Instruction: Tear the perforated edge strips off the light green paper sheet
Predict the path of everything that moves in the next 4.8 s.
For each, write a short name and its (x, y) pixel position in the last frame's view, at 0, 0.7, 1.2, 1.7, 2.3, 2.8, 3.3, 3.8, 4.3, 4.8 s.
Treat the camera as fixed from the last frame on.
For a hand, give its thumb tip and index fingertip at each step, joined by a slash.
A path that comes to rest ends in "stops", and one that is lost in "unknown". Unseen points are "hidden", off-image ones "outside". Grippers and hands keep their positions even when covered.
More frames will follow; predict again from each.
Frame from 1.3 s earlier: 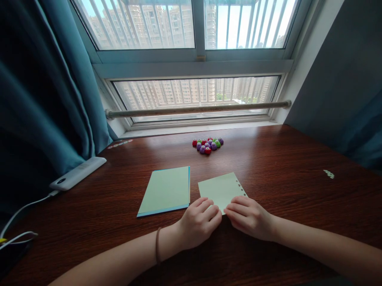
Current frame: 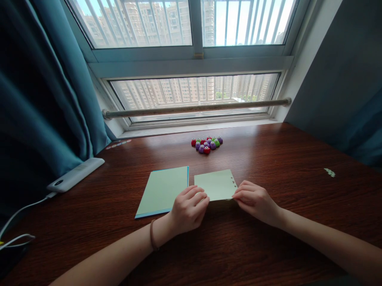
light green perforated paper sheet: (215, 186) (215, 182) (221, 180) (216, 204) (193, 245) (194, 244) (215, 249) (217, 249) stops
left hand: (205, 205)/(211, 202) (203, 201)/(210, 196) (204, 201)/(207, 201) (191, 185)/(195, 187) (205, 210)/(203, 208) (205, 203)/(203, 207) (217, 204)/(212, 211) (219, 206)/(209, 221) (218, 205)/(206, 217) (218, 207)/(217, 218)
right hand: (237, 199)/(234, 203) (240, 190)/(236, 180) (246, 183)/(239, 182) (248, 190)/(236, 196) (209, 186)/(201, 180) (204, 198)/(211, 208) (212, 197)/(220, 212) (213, 193)/(224, 209) (210, 191)/(222, 206) (212, 187)/(220, 207)

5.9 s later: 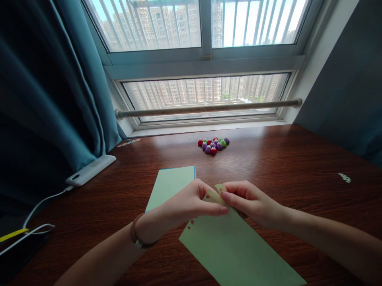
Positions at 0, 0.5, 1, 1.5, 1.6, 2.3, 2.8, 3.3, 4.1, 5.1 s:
light green perforated paper sheet: (233, 249) (230, 250) (225, 229) (221, 211) (222, 191) (219, 177) (217, 173) (217, 170) (207, 161) (225, 217)
narrow green perforated paper strip: (222, 190) (222, 192) (230, 173) (231, 159) (238, 151) (245, 144) (238, 149) (238, 144) (234, 151) (246, 221)
left hand: (229, 210)/(222, 219) (229, 207)/(224, 217) (222, 196)/(221, 202) (206, 187)/(206, 188) (200, 175)/(201, 176) (194, 160)/(198, 163) (197, 158)/(201, 158) (206, 168)/(209, 168) (201, 162)/(201, 161) (219, 188)/(220, 194)
right hand: (221, 196)/(231, 208) (221, 189)/(226, 209) (226, 176)/(236, 190) (231, 166)/(233, 179) (237, 157)/(240, 171) (243, 149)/(243, 161) (238, 150)/(236, 160) (242, 149)/(243, 160) (243, 146)/(239, 153) (219, 184)/(224, 198)

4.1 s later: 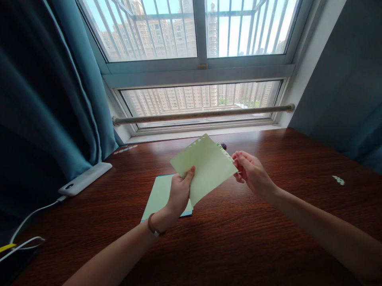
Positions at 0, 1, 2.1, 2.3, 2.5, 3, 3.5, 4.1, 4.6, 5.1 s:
light green perforated paper sheet: (204, 168) (220, 225) (211, 236) (210, 232) (217, 231) (223, 257) (221, 251) (209, 227) (209, 242) (220, 243)
narrow green perforated paper strip: (229, 157) (241, 229) (239, 211) (242, 228) (241, 223) (239, 225) (238, 221) (228, 211) (234, 231) (241, 254)
left hand: (197, 169)/(198, 168) (214, 195)/(216, 202) (210, 200)/(212, 209) (207, 202)/(212, 207) (209, 208)/(214, 205) (212, 217)/(209, 230) (206, 210)/(209, 208) (195, 204)/(196, 208) (219, 221)/(214, 214) (219, 213)/(218, 220)
right hand: (238, 153)/(234, 160) (214, 191)/(219, 206) (222, 194)/(220, 210) (217, 207)/(215, 215) (221, 207)/(220, 217) (223, 220)/(219, 228) (223, 216)/(221, 223) (231, 202)/(229, 211) (223, 218)/(216, 220) (219, 209)/(226, 222)

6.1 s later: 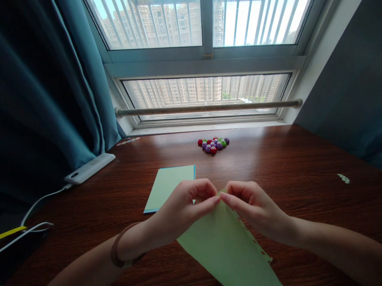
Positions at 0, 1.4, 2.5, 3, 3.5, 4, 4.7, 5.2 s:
light green perforated paper sheet: (224, 244) (220, 237) (223, 240) (223, 238) (218, 228) (229, 189) (225, 199) (225, 200)
narrow green perforated paper strip: (251, 236) (222, 186) (235, 197) (228, 190) (241, 166) (343, 134) (348, 153) (351, 164)
left hand: (223, 199)/(219, 208) (221, 198)/(215, 217) (226, 202)/(207, 215) (223, 203)/(208, 219) (218, 195)/(214, 209) (226, 210)/(232, 203) (247, 250)/(236, 222) (248, 250)/(240, 222)
right hand: (221, 196)/(232, 211) (220, 191)/(229, 203) (223, 196)/(224, 202) (224, 186)/(231, 195) (238, 159)/(239, 161) (342, 146)/(350, 146) unknown

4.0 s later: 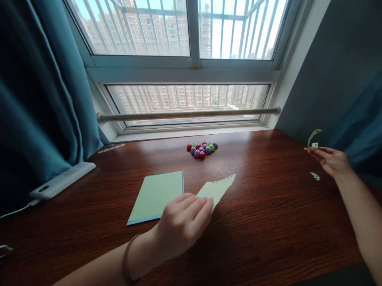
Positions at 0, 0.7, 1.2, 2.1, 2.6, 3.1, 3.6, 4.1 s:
light green perforated paper sheet: (214, 192) (212, 203) (212, 205) (217, 204) (214, 205) (210, 202) (213, 204) (214, 206)
narrow green perforated paper strip: (312, 138) (317, 154) (321, 164) (317, 163) stops
left hand: (210, 213)/(216, 206) (232, 252)/(223, 226) (233, 252)/(227, 225) (212, 208)/(213, 194) (202, 196)/(193, 186) (199, 189)/(195, 176) (199, 186)/(197, 179) (196, 181)/(195, 182)

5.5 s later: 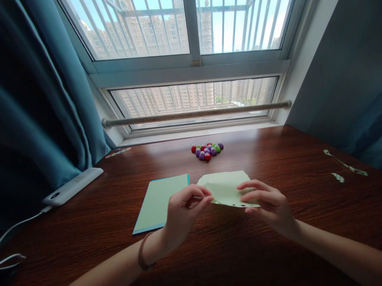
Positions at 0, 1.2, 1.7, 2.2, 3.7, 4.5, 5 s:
light green perforated paper sheet: (227, 188) (215, 244) (227, 261) (225, 246) (229, 261) (244, 234) (251, 238)
left hand: (211, 199)/(206, 204) (217, 219)/(218, 219) (210, 209)/(210, 214) (209, 200)/(207, 209) (221, 219)/(216, 227) (212, 202)/(214, 198) (201, 204)/(201, 215)
right hand: (247, 210)/(244, 205) (219, 225)/(218, 227) (221, 215)/(222, 223) (227, 172)/(223, 186) (224, 218)/(224, 226) (238, 201)/(236, 207) (242, 203)/(241, 210)

